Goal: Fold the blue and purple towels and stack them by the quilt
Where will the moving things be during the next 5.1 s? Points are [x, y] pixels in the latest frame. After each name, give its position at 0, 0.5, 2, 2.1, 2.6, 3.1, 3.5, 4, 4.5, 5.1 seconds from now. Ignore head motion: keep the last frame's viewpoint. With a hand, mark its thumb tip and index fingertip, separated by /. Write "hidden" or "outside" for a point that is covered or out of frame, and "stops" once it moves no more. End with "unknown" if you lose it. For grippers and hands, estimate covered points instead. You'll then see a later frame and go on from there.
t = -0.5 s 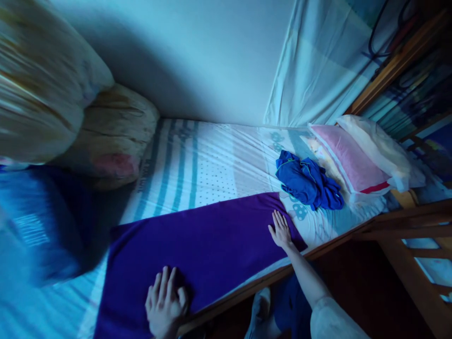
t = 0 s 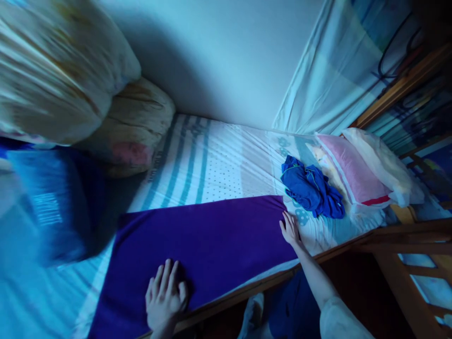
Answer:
purple towel: [215, 249] [213, 247] [222, 238] stops
left hand: [183, 279]/[175, 260] [182, 279]/[174, 261] [179, 280]/[176, 258] [180, 279]/[177, 257] [123, 296]/[115, 274] [152, 230]/[145, 215] [151, 234]/[141, 220] [202, 244]/[201, 227] stops
right hand: [282, 219]/[283, 210] [282, 193]/[280, 192] [218, 256]/[221, 237] [214, 256]/[218, 237] [216, 255]/[219, 236] [216, 255]/[219, 237] [216, 257]/[219, 237] [214, 258]/[220, 238] [262, 220]/[265, 211] [281, 215]/[282, 205]

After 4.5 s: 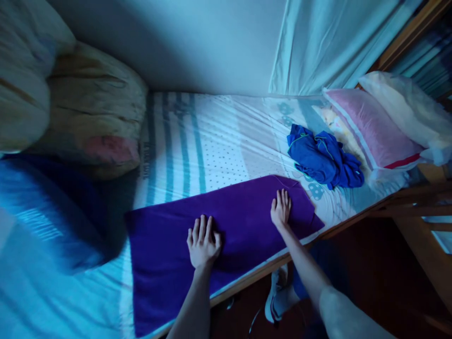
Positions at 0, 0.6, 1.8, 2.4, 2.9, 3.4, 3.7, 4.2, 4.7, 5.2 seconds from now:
purple towel: [231, 232] [231, 232] [230, 234] [229, 235] [227, 231] [227, 231] [227, 231] [227, 231] [227, 231] [241, 228]
right hand: [275, 201]/[276, 191] [294, 192]/[294, 182] [315, 217]/[315, 215] [320, 225]/[321, 220] [320, 209]/[312, 198] [282, 181]/[285, 172] [261, 254]/[256, 251] [249, 261]/[252, 272] [250, 256]/[259, 266] [248, 257]/[257, 264]

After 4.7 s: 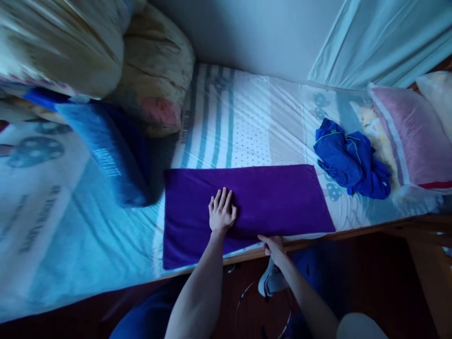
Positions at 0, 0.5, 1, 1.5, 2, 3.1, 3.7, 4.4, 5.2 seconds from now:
purple towel: [246, 205] [257, 208] [256, 205] [261, 210] [259, 243] [412, 294] outside outside outside

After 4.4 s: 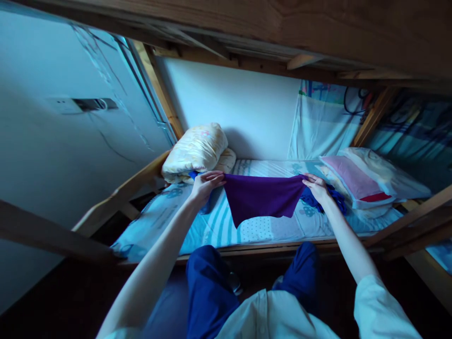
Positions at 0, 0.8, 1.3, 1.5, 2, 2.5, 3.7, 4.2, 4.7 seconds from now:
purple towel: [263, 196] [265, 200] [264, 231] [263, 223] [259, 188] [260, 211] [260, 220] [258, 222] [258, 227]
left hand: [224, 175]/[221, 173] [224, 186]/[221, 184] [226, 210]/[224, 210] [234, 195]/[231, 195] [233, 195]/[231, 196] [237, 230]/[236, 230] [236, 231]/[236, 233] [238, 205]/[240, 204] [237, 202]/[238, 204]
right hand: [301, 180]/[302, 173] [302, 190]/[304, 185] [300, 209]/[300, 207] [290, 195]/[292, 193] [284, 197]/[284, 198] [281, 228]/[280, 227] [292, 225]/[290, 227] [290, 222]/[290, 222] [290, 222]/[290, 222]

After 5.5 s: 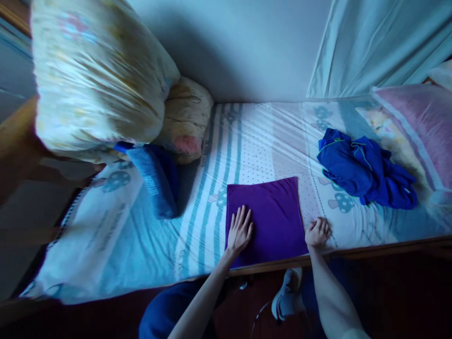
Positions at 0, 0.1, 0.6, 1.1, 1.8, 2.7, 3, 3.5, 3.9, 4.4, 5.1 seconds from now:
purple towel: [265, 219] [265, 219] [265, 219] [265, 219] [265, 219] [265, 218] [265, 221] [267, 231] [265, 225] [265, 219] [265, 217]
left hand: [248, 219]/[246, 205] [245, 229]/[245, 214] [242, 230]/[242, 213] [242, 229]/[241, 213] [242, 230]/[241, 214] [228, 255]/[227, 253] [226, 260]/[222, 261] [229, 270]/[230, 262] [226, 262]/[227, 257] [224, 247]/[225, 246] [226, 245]/[226, 246]
right hand: [315, 222]/[314, 219] [315, 222]/[314, 219] [298, 208]/[299, 201] [279, 193]/[282, 180] [259, 196]/[257, 184] [304, 247]/[306, 245] [306, 248]/[309, 247] [308, 262]/[306, 255] [306, 245]/[305, 242] [302, 230]/[303, 229] [302, 232]/[302, 231]

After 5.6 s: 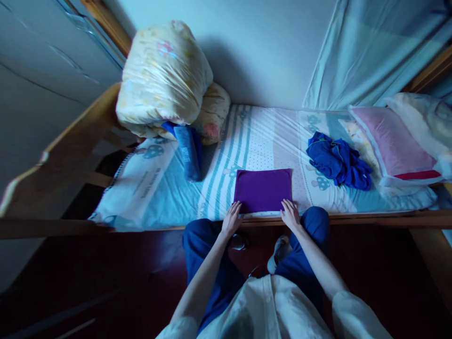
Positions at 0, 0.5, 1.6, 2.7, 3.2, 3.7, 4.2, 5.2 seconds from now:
right hand: [284, 208]/[282, 200] [287, 208]/[282, 201] [290, 211]/[286, 207] [288, 202]/[290, 201] [288, 201]/[291, 200] [288, 201]/[291, 199] [286, 206]/[285, 198] [282, 212]/[281, 207]

